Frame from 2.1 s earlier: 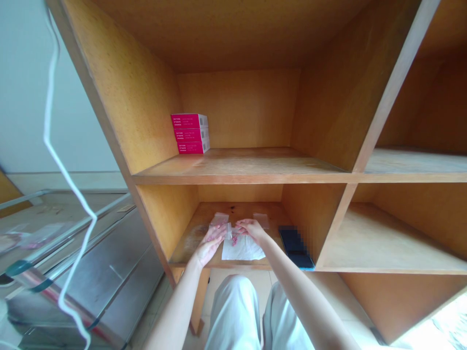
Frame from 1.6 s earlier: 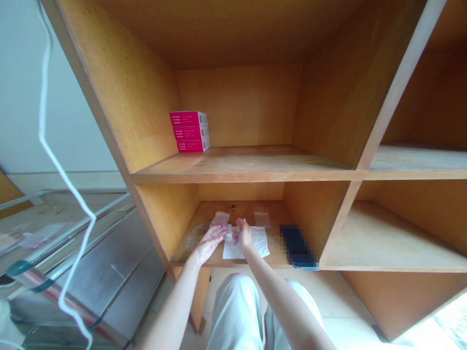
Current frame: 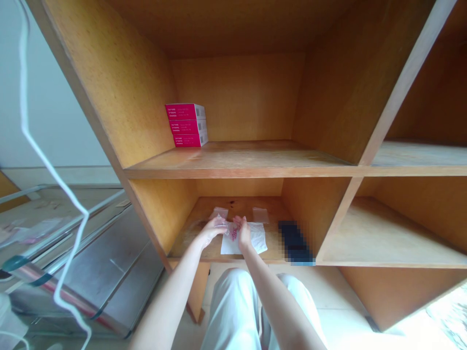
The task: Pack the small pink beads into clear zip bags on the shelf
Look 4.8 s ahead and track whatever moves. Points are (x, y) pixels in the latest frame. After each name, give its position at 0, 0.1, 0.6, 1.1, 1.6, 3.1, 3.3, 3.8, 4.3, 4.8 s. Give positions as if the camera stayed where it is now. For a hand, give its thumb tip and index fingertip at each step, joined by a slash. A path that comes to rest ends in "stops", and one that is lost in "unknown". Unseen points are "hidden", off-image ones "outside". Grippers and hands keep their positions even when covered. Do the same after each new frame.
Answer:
clear zip bag: (225, 228) (225, 228) (224, 228) (220, 226) (206, 226) (206, 227) (205, 227) (206, 227) (207, 227) (221, 225)
left hand: (228, 230)/(226, 222) (227, 229)/(226, 222) (226, 228)/(224, 221) (221, 225)/(219, 219) (207, 226)/(206, 222) (207, 227)/(206, 223) (207, 228)/(206, 222) (208, 227)/(206, 222) (207, 226)/(207, 221) (216, 222)/(218, 216)
right hand: (245, 218)/(235, 217) (245, 218)/(235, 217) (245, 218)/(235, 218) (244, 219)/(235, 218) (221, 230)/(219, 233) (234, 236)/(237, 226) (230, 243)/(234, 226) (229, 243)/(234, 226) (234, 236)/(236, 221) (241, 221)/(237, 222)

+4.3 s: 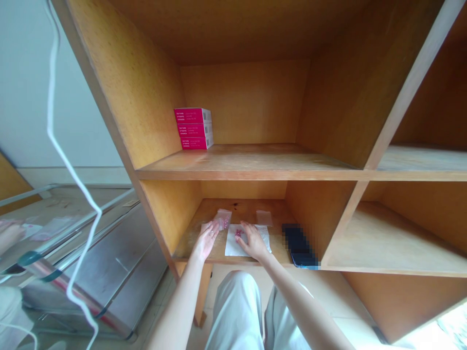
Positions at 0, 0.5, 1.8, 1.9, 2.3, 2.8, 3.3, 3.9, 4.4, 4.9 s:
clear zip bag: (211, 228) (225, 226) (237, 233) (238, 233) (241, 237) (242, 241) (243, 246) (243, 240) stops
left hand: (211, 227)/(211, 223) (220, 223)/(222, 217) (237, 227)/(237, 228) (237, 227)/(237, 227) (239, 226)/(240, 226) (238, 229)/(238, 230) (243, 233)/(243, 234) stops
right hand: (238, 238)/(240, 223) (245, 223)/(241, 224) (245, 225)/(243, 226) (248, 225)/(246, 228) (247, 227)/(246, 231) (247, 229)/(246, 234) stops

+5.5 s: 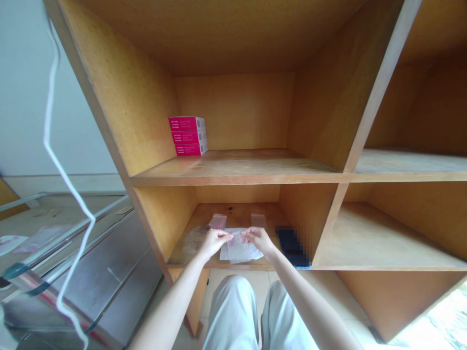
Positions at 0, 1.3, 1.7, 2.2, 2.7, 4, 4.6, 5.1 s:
clear zip bag: (238, 246) (257, 216) stops
clear zip bag: (218, 222) (218, 222) (218, 222) (218, 222) (218, 222) (211, 209) (221, 226) (221, 231)
left hand: (234, 236)/(234, 240) (212, 233)/(212, 232) (212, 234)/(212, 233) (212, 234)/(212, 233) (220, 228)/(218, 221) (205, 210)/(203, 208) (211, 227)/(211, 224) (212, 231)/(210, 228)
right hand: (243, 232)/(241, 238) (257, 217)/(260, 212) (258, 221)/(259, 215) (256, 219)/(255, 212) (250, 234)/(247, 226) (252, 234)/(248, 228) (251, 232)/(246, 227) (232, 230)/(231, 231)

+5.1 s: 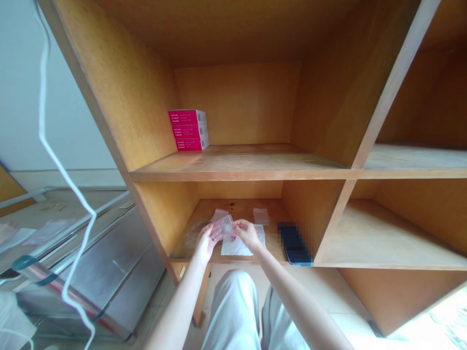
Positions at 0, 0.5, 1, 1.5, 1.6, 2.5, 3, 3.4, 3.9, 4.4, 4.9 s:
left hand: (214, 226)/(211, 224) (220, 229)/(219, 228) (225, 228)/(222, 228) (225, 228)/(224, 227) (225, 228)/(224, 227) (224, 229)/(222, 228) (224, 228)/(224, 230) (223, 228)/(223, 230) (225, 227)/(225, 229) (219, 228)/(219, 225) (219, 229)/(217, 223)
right hand: (234, 226)/(233, 227) (228, 228)/(227, 228) (230, 230)/(225, 233) (228, 229)/(226, 231) (228, 230)/(226, 231) (231, 231)/(228, 231) (232, 229)/(230, 230) (235, 225)/(236, 226) (237, 224)/(230, 223) (230, 223)/(230, 223) (231, 227)/(227, 226)

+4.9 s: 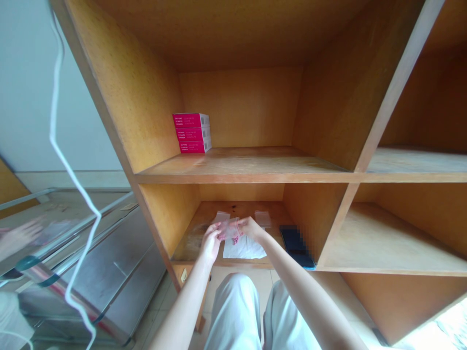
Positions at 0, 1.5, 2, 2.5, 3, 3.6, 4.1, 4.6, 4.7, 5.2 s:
clear zip bag: (228, 229) (224, 229) (221, 230) (223, 230) (226, 230) (230, 231) (231, 231) (204, 250) (196, 257) (223, 259)
left hand: (221, 231)/(219, 225) (229, 234)/(227, 222) (224, 236)/(223, 225) (226, 237)/(225, 225) (229, 237)/(228, 225) (235, 239)/(235, 228) (237, 236)/(237, 226) (211, 251)/(205, 242) (204, 257)/(200, 247) (229, 265)/(221, 247)
right hand: (233, 230)/(229, 228) (233, 229)/(229, 230) (248, 220)/(244, 219) (249, 219)/(241, 218) (248, 219)/(240, 219) (247, 220)/(237, 220) (249, 221)/(240, 219) (251, 273)/(249, 283) (250, 277)/(247, 288) (238, 260)/(235, 266)

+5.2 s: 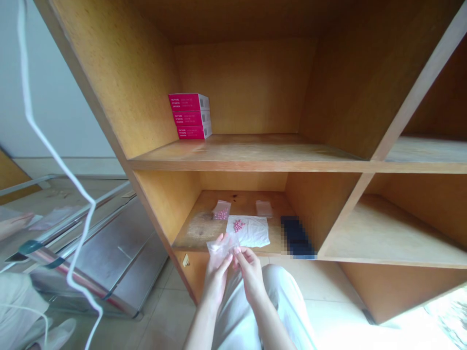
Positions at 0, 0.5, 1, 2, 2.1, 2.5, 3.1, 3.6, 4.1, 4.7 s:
clear zip bag: (223, 248) (232, 227) (234, 227) (239, 225) stops
left hand: (229, 254)/(222, 236) (220, 229)/(220, 216) (225, 226)/(227, 226) (237, 212)/(239, 213) (238, 212)/(238, 213) (238, 218)/(240, 217) (239, 217)/(240, 217) (240, 215)/(240, 216) stops
right hand: (238, 249)/(235, 255) (246, 222)/(244, 225) (247, 220)/(246, 223) (244, 215)/(244, 217) (244, 215)/(243, 217) (242, 218)/(243, 222) (242, 216)/(242, 222) (244, 213)/(245, 221) (246, 212)/(248, 221) (245, 212)/(245, 218)

